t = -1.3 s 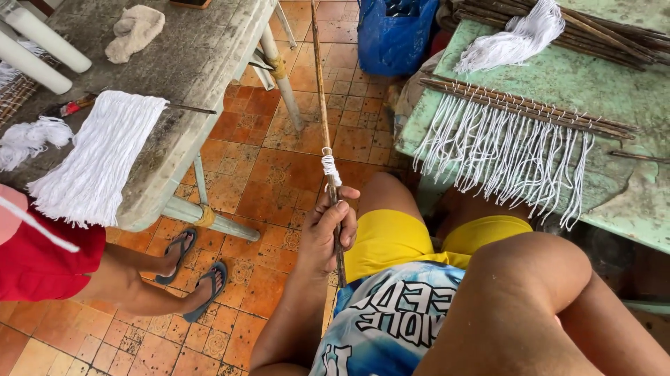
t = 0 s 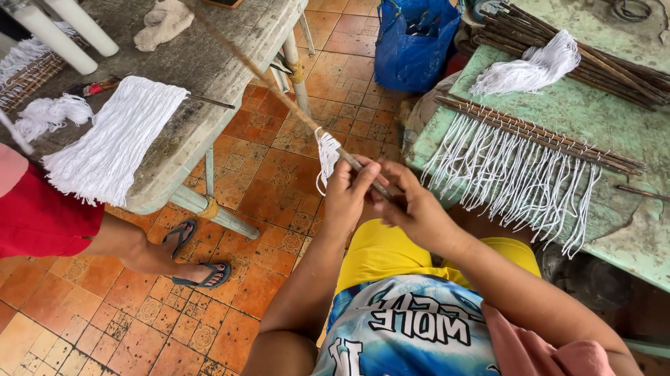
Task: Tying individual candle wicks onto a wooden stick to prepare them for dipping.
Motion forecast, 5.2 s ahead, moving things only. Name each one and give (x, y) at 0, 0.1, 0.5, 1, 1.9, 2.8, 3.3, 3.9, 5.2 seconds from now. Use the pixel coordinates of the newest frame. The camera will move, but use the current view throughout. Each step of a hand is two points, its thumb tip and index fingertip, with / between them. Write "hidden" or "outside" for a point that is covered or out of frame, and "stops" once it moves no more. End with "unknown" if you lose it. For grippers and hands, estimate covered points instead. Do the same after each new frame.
long wooden stick: (296, 110) (304, 110) (339, 157) (336, 110) (352, 127) (344, 96) (351, 83) (356, 92) (388, 101)
small bunch of white wicks: (327, 157) (338, 158) (386, 187) (403, 172) (410, 171) (432, 163) (441, 159) (450, 172) (479, 174)
single white wick: hidden hidden hidden hidden hidden hidden hidden (425, 147) (285, 88)
left hand: (378, 165)/(374, 164) (383, 164)/(387, 161) (336, 145)/(354, 124) (412, 205)/(428, 207) (406, 152)/(416, 126) (428, 173)/(431, 171) (433, 170)/(436, 169) (413, 153)/(413, 151) (277, 94)/(283, 97)
right hand: (373, 207)/(379, 163) (390, 188)/(388, 158) (435, 176)/(431, 167) (460, 154)/(461, 141) (466, 155)/(461, 142) (441, 162)/(445, 167) (438, 161)/(455, 170) (459, 153)/(481, 162) (490, 151)/(526, 155)

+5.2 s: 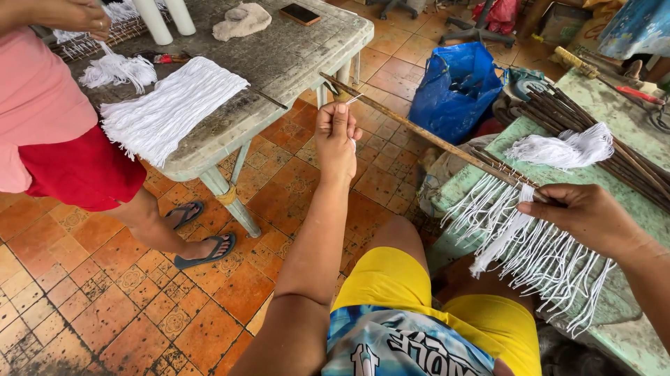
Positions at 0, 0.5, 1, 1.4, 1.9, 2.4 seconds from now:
long wooden stick: (438, 141) (444, 139) (430, 125) (427, 126) (429, 129) (423, 120)
small bunch of white wicks: (507, 230) (515, 223) (505, 212) (500, 212) (501, 218) (495, 206)
single white wick: (351, 104) (359, 142) (362, 130) (359, 108) (362, 106) (354, 134)
single white wick: hidden hidden (506, 176) (400, 170) (363, 126) (362, 137)
left hand: (342, 107)/(346, 111) (352, 179)/(356, 170) (505, 192)/(507, 151) (382, 120)/(392, 122) (358, 115)/(369, 116) (378, 218)/(375, 224)
right hand: (523, 212)/(557, 224) (528, 205)/(553, 219) (521, 192)/(535, 206) (516, 195)/(529, 207) (514, 196)/(521, 203) (506, 183)/(525, 196)

